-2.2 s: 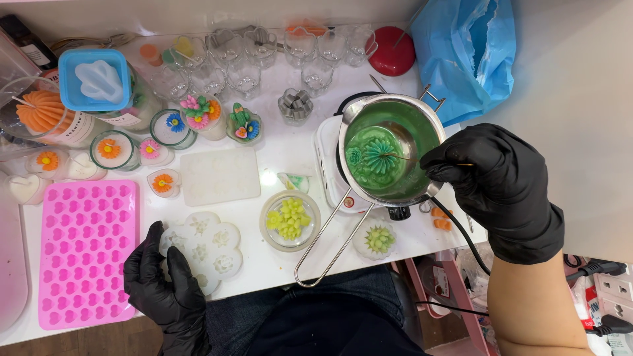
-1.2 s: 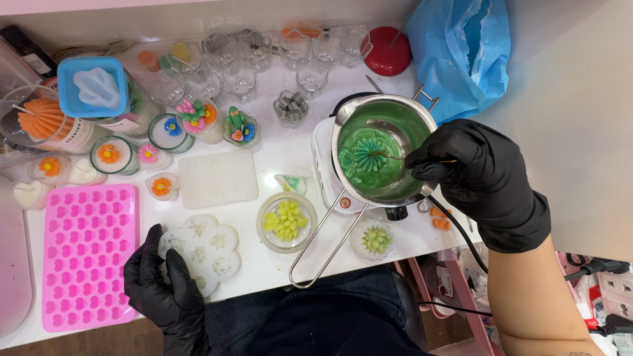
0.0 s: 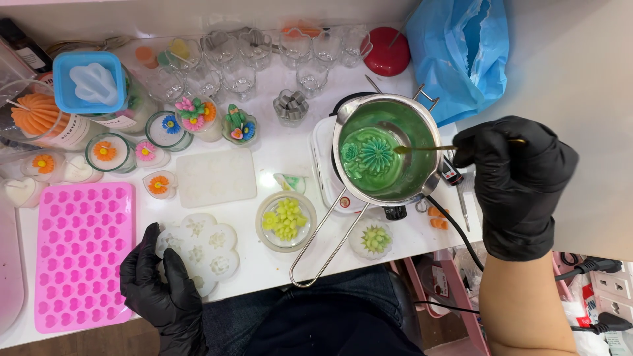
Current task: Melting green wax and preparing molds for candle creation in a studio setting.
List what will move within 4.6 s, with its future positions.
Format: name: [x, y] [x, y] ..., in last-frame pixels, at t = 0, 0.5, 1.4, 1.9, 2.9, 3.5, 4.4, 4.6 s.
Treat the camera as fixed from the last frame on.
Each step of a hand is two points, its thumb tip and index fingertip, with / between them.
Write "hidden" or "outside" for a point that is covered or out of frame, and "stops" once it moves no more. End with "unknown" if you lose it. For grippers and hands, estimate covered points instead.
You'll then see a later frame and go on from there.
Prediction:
long gold spoon: [450, 147] [436, 157] [434, 146] [411, 158] [410, 146] [441, 150] stops
right hand: [475, 134]/[480, 142] [480, 123]/[465, 139] [463, 119]/[459, 131] [419, 155]/[420, 158] [423, 136]/[421, 145] [468, 119]/[460, 139] [470, 115]/[459, 138] [470, 114]/[459, 137]

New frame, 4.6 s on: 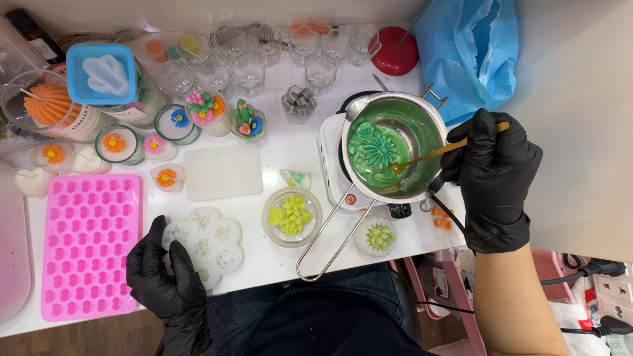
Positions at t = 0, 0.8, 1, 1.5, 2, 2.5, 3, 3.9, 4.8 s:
long gold spoon: [445, 149] [424, 141] [421, 141] [416, 143] [406, 142] [403, 140] [405, 137] [447, 125] [456, 152]
right hand: [478, 114]/[465, 138] [441, 118]/[447, 129] [432, 122]/[440, 131] [429, 123]/[431, 134] [421, 126]/[421, 137] [414, 124]/[416, 132] [418, 120]/[419, 129] [491, 94]/[472, 108] [493, 149]/[489, 142]

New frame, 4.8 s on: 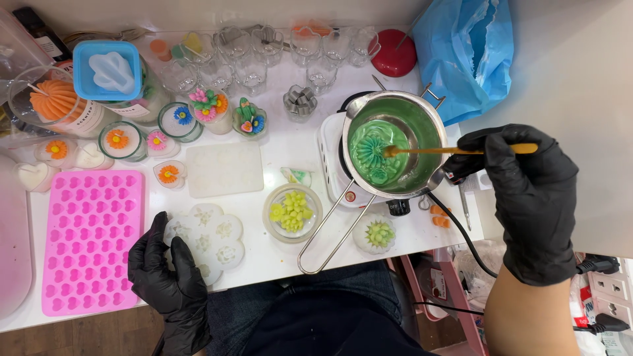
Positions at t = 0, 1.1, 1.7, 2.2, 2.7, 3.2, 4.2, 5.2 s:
long gold spoon: [455, 150] [434, 159] [449, 141] [456, 130] [440, 134] [452, 149] [451, 176] [433, 176]
ribbed green wax cactus: [373, 151] [379, 151] [374, 161] [377, 158] [368, 165] [388, 175] [381, 153] [380, 157]
right hand: [492, 147]/[487, 140] [450, 155]/[461, 159] [488, 112]/[469, 127] [509, 109]/[487, 122] [481, 111]/[462, 123] [502, 125]/[481, 136] [472, 186]/[486, 173] [445, 186]/[458, 178]

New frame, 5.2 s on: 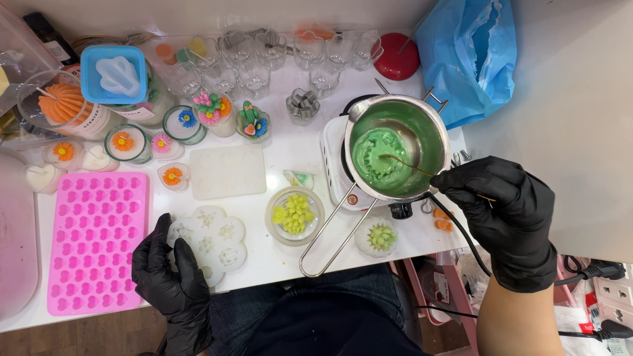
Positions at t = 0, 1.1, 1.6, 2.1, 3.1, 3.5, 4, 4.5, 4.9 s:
long gold spoon: [433, 176] [429, 175] [434, 194] [427, 182] [443, 152] [442, 131] [443, 155] [430, 160] [428, 165]
ribbed green wax cactus: [380, 157] [384, 164] [384, 163] [381, 166] [367, 164] [395, 149] [379, 151] [378, 154] [376, 156]
right hand: [445, 187]/[458, 178] [436, 180]/[450, 172] [444, 204]/[459, 192] [439, 200]/[451, 189] [478, 129]/[462, 137] [485, 115]/[466, 126] [477, 153]/[480, 150] [450, 164]/[456, 157] [441, 166]/[441, 159]

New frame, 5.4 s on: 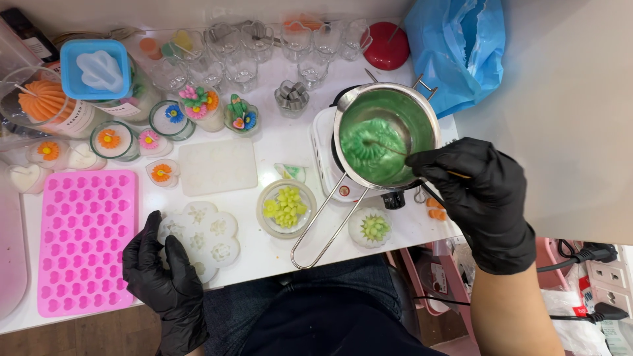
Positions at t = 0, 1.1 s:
ribbed green wax cactus: [366, 145] [357, 136]
right hand: [422, 167]/[429, 158] [441, 182]/[448, 162]

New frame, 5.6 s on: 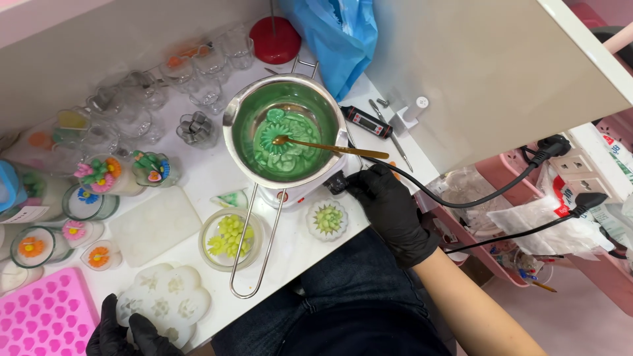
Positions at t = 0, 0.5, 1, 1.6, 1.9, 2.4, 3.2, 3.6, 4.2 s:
left hand: [135, 319]/[113, 309] [141, 318]/[114, 301] [140, 315]/[113, 301] [138, 311]/[111, 298] stops
right hand: [351, 191]/[352, 183] [358, 205]/[359, 198] [379, 213]/[373, 200] [369, 226]/[367, 210] [372, 225]/[366, 209] [369, 224]/[364, 209] [371, 223]/[367, 217] [370, 222]/[366, 211] [377, 220]/[372, 216]

